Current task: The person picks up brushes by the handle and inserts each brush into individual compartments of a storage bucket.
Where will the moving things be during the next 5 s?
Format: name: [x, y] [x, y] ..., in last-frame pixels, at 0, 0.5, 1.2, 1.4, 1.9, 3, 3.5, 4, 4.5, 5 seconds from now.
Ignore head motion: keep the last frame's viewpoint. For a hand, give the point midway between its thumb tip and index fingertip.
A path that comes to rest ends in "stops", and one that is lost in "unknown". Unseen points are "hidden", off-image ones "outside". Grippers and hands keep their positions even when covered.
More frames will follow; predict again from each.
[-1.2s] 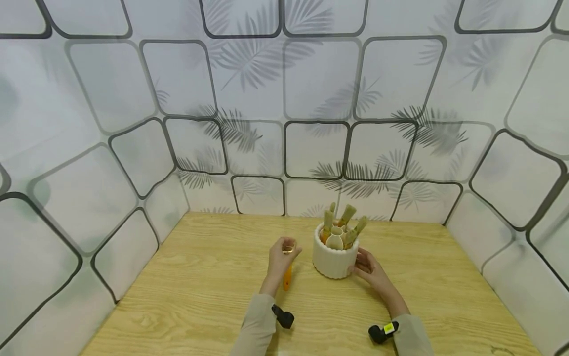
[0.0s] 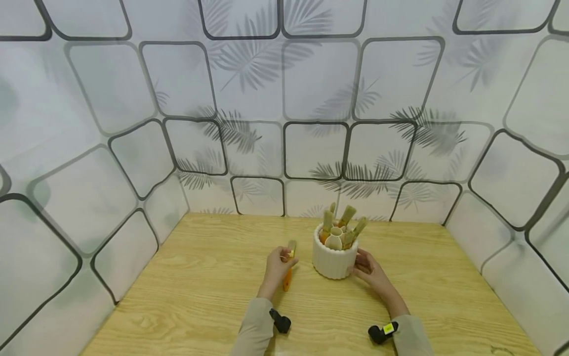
orange-handled paintbrush: [290, 266] [290, 266] [289, 266] [289, 265] [289, 265] [287, 267] [289, 263] [289, 257] [290, 252] [292, 249]
left hand: [294, 255] [292, 258] [290, 260] [290, 261] [290, 264] [287, 267] [289, 260] [290, 254] [291, 250] [291, 247]

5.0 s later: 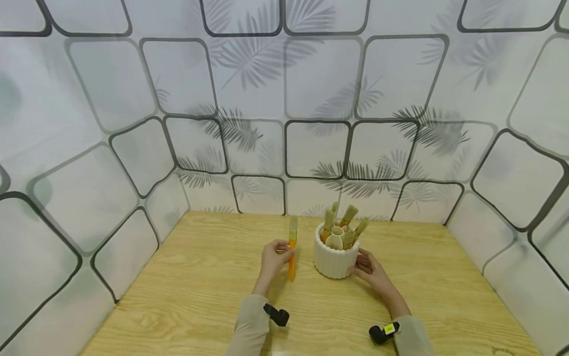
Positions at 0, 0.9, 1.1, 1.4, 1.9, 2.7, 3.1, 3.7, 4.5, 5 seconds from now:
orange-handled paintbrush: [293, 248] [295, 242] [296, 241] [299, 239] [302, 232] [308, 222] [310, 217] [316, 213] [321, 213] [325, 214]
left hand: [292, 247] [295, 243] [296, 242] [299, 240] [302, 233] [308, 225] [310, 221] [315, 217] [321, 216] [325, 216]

